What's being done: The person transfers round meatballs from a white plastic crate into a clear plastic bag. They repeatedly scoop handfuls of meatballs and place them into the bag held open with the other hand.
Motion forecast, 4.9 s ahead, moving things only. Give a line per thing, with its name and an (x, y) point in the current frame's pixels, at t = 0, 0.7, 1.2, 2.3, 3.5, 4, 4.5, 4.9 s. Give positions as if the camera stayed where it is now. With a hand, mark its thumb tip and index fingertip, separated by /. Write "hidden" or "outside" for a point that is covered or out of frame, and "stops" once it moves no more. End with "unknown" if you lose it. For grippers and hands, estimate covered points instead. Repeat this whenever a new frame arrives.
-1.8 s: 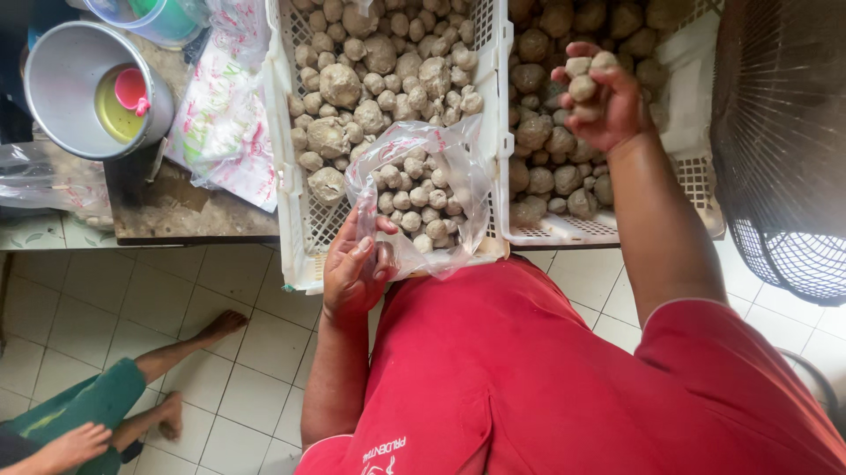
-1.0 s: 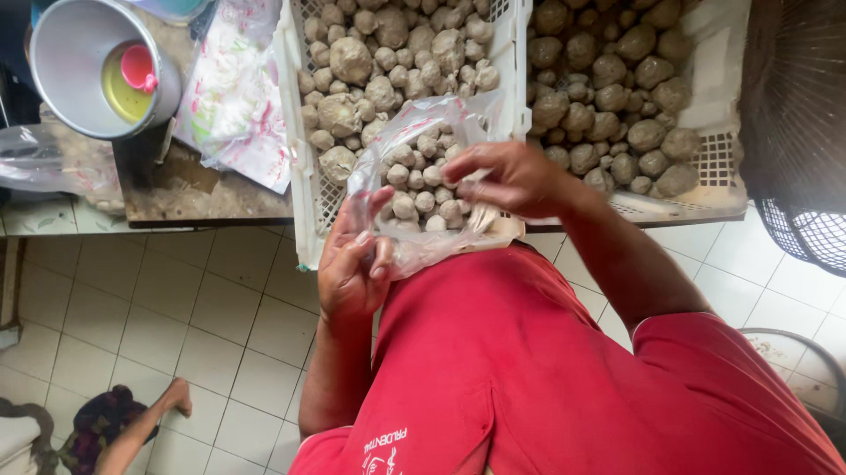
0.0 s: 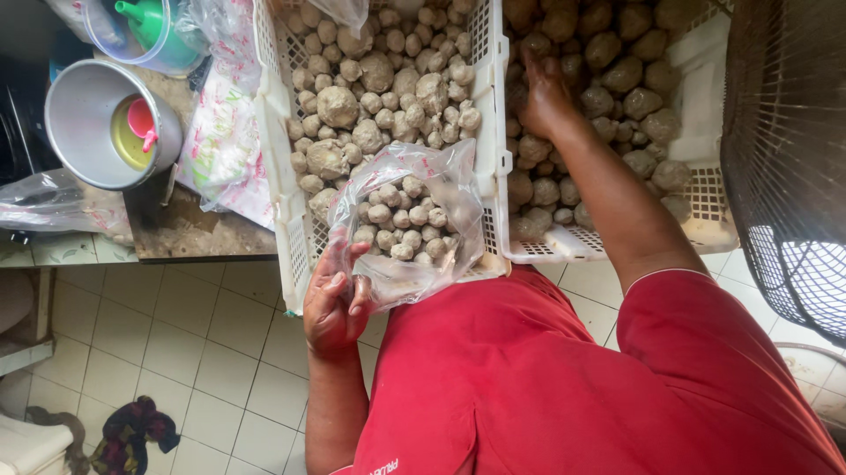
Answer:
right hand: (526, 104)/(528, 52) (544, 74)/(549, 63) (516, 80)/(538, 42) (520, 74)/(518, 57) (513, 99)/(508, 85) (544, 72)/(544, 63) (523, 85)/(524, 77) (529, 59)/(532, 52)

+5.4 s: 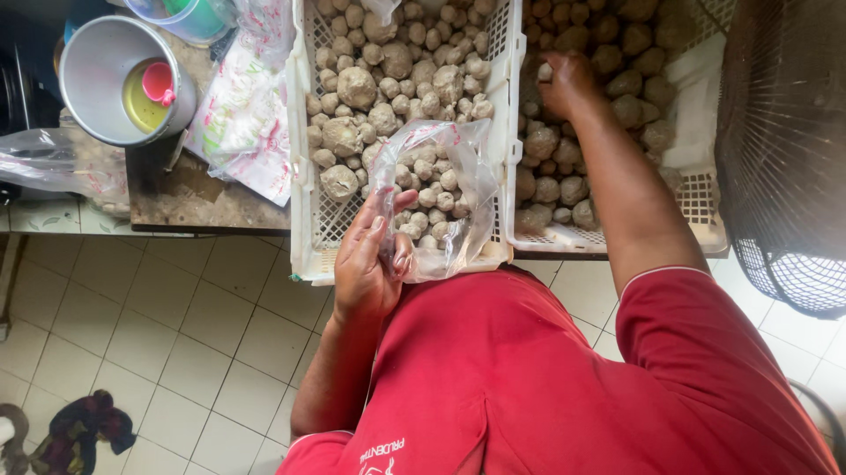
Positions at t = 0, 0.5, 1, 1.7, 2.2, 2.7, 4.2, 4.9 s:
handful of meatballs: (545, 73) (546, 68) (547, 63) (414, 201) hidden hidden hidden hidden
left hand: (379, 220)/(389, 184) (385, 227)/(355, 179) (382, 225)/(357, 177) (370, 242)/(368, 147) (333, 250)/(308, 147) (389, 283)/(376, 199) (375, 272)/(369, 202) (374, 266)/(372, 198)
right hand: (537, 84)/(541, 57) (509, 84)/(517, 51) (538, 65)/(535, 54) (430, 197)/(381, 188) (455, 193)/(461, 140) (550, 76)/(554, 61) (546, 52)/(551, 36) (547, 75)/(549, 56)

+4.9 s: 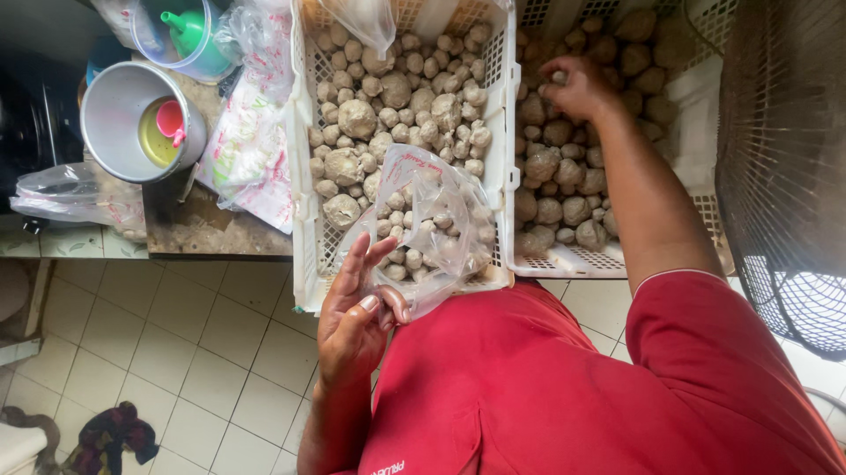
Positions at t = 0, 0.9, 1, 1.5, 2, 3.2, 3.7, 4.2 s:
handful of meatballs: (555, 80) (567, 66) (581, 73) (568, 170) (420, 253) hidden hidden hidden
right hand: (542, 92)/(544, 73) (582, 46)/(563, 49) (617, 54)/(583, 48) (607, 152)/(567, 126) (420, 220)/(405, 210) (531, 69)/(549, 29) (520, 96)/(524, 56) (521, 97)/(521, 67)

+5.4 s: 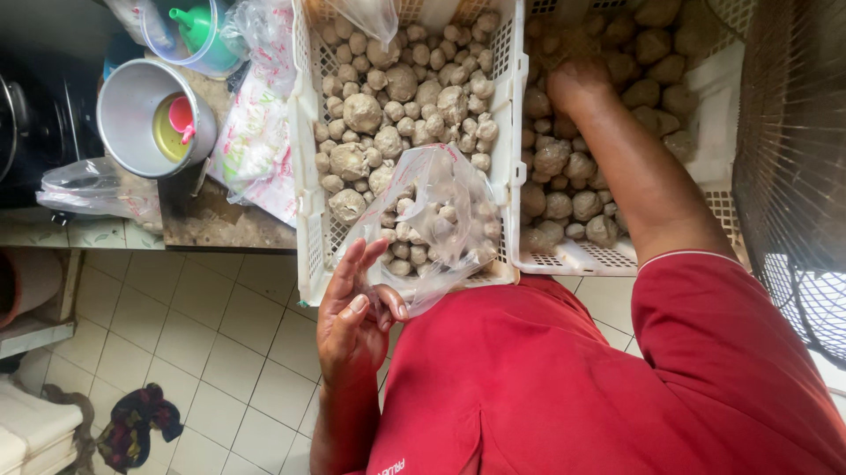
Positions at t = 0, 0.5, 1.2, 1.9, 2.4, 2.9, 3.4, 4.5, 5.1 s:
clear plastic bag of meatballs: (426, 228) (423, 237) (405, 238) (432, 228) (438, 220) (438, 228) (430, 236) (403, 246) (419, 244)
handful of meatballs: hidden (592, 54) (415, 251) hidden hidden hidden hidden hidden hidden
left hand: (360, 304)/(361, 242) (361, 303)/(363, 242) (346, 304)/(366, 225) (347, 302)/(357, 237) (354, 293)/(362, 236) (346, 299)/(360, 238) (341, 301)/(358, 239) (347, 313)/(377, 235) (322, 312)/(353, 250)
right hand: (564, 94)/(560, 87) (593, 43)/(589, 38) (417, 227)/(409, 210) (536, 80)/(546, 32) (526, 73)/(526, 58) (569, 91)/(568, 83) (557, 85)/(562, 76) (453, 251)/(416, 241) (582, 149)/(594, 127)

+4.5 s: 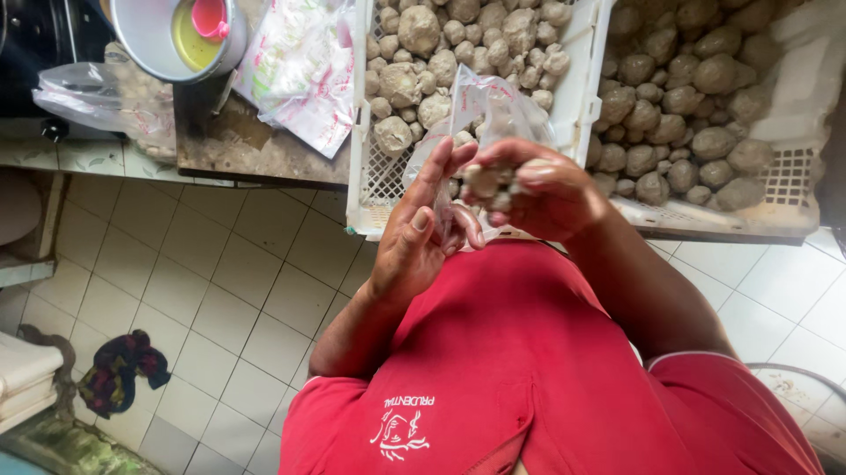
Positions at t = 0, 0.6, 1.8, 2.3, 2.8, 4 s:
handful of meatballs: hidden hidden hidden hidden (589, 80) (684, 40)
left hand: (420, 208)/(447, 138) (383, 212)/(413, 157) (380, 207)/(406, 155) (386, 206)/(413, 156) (388, 208)/(414, 160) (404, 202)/(423, 141)
right hand: (523, 167)/(480, 155) (643, 94)/(658, 71) (605, 95)/(620, 80) (593, 92)/(586, 55) (588, 100)/(582, 72) (738, 4)/(684, 29)

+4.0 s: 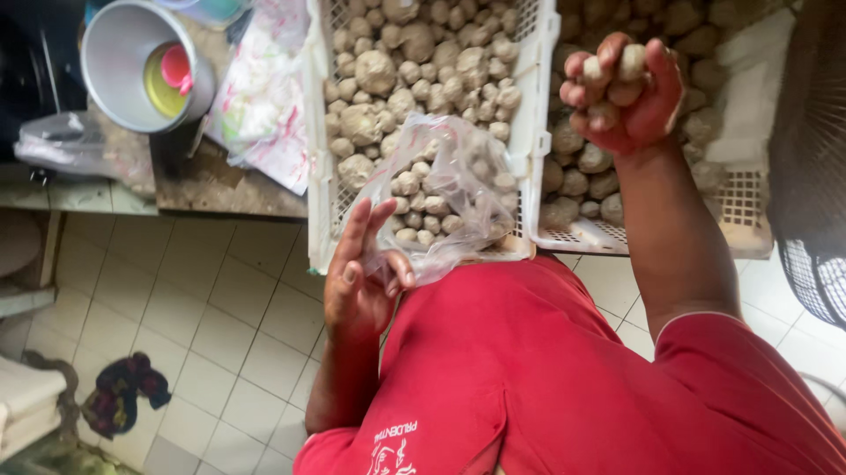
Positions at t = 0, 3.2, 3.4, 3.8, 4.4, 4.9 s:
clear plastic bag of meatballs: (434, 195) (260, 286) (262, 293) (253, 263) stops
empty clear plastic bag: hidden hidden hidden hidden (264, 101) (285, 98)
left hand: (344, 269)/(365, 201) (321, 276)/(328, 282) (326, 273)/(325, 280) (311, 275)/(315, 273) (312, 140)/(296, 121) (289, 108)/(292, 104)
right hand: (653, 49)/(606, 74) (241, 208)/(210, 174) (222, 218)/(189, 184) (181, 260)/(136, 238) (543, 231)/(549, 205) (653, 285)/(668, 278)

